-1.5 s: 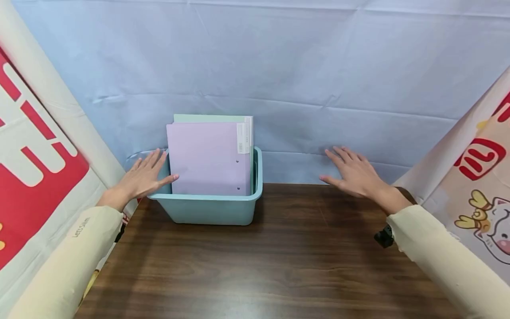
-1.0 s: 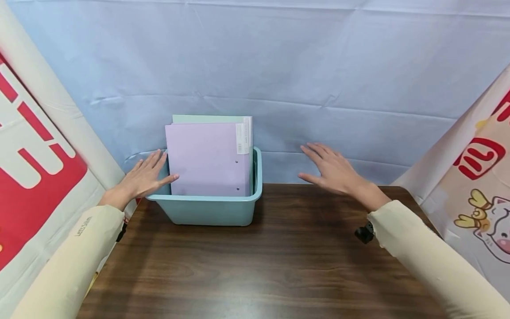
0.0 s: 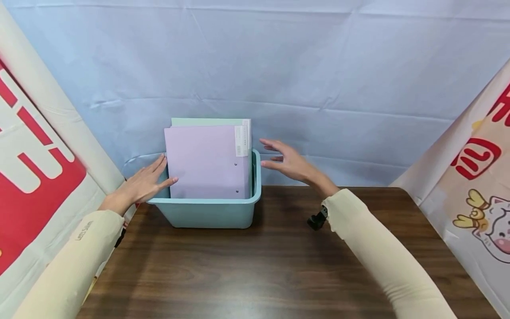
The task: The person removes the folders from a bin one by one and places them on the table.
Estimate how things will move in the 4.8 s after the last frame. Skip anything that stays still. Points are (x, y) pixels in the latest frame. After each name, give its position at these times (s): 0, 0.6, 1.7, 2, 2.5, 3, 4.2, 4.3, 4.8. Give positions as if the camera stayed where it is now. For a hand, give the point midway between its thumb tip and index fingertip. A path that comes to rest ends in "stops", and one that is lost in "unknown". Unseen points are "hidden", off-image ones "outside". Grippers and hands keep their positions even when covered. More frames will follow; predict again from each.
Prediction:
purple folder: (208, 167) (208, 167) (208, 168) (207, 168) (207, 168) (214, 164) (226, 135) (228, 131) (241, 119)
right hand: (267, 151) (254, 148) (242, 153) (238, 155) (234, 158) (243, 152) (265, 126) (268, 124) (288, 115)

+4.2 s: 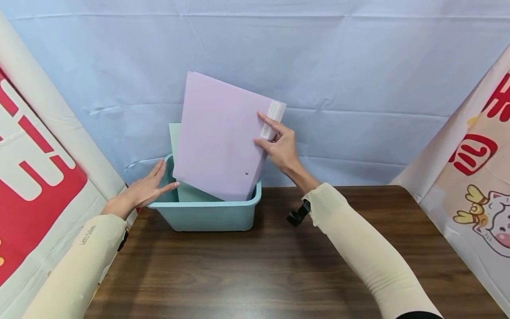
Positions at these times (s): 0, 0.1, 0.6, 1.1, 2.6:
purple folder: (225, 137) (227, 134) (240, 121) (256, 109) (323, 143)
right hand: (263, 128) (266, 125) (285, 117) (309, 110) (375, 127)

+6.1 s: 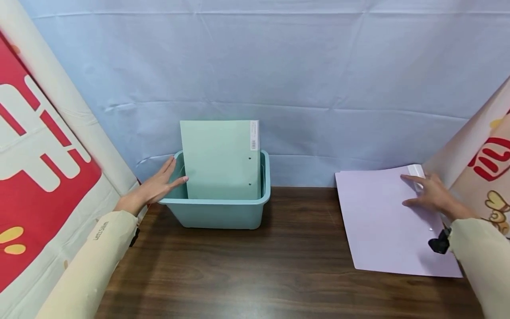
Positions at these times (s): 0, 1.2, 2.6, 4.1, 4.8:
purple folder: (393, 220) (400, 232) (404, 232) stops
right hand: (407, 190) (410, 205) (412, 205) (386, 194) (363, 190)

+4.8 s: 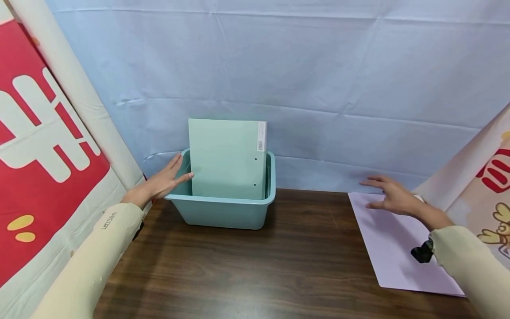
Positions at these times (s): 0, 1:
right hand: (368, 195) (343, 193)

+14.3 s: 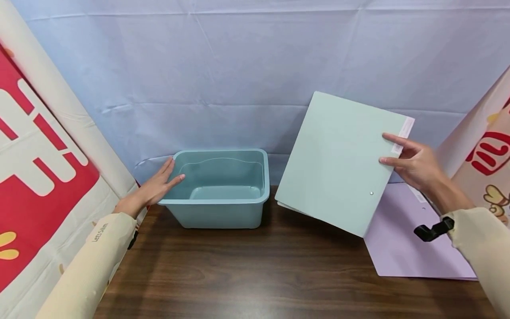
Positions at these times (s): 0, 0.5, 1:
mint green folder: (343, 163) (331, 187) (322, 201)
right hand: (388, 149) (371, 166) (357, 176)

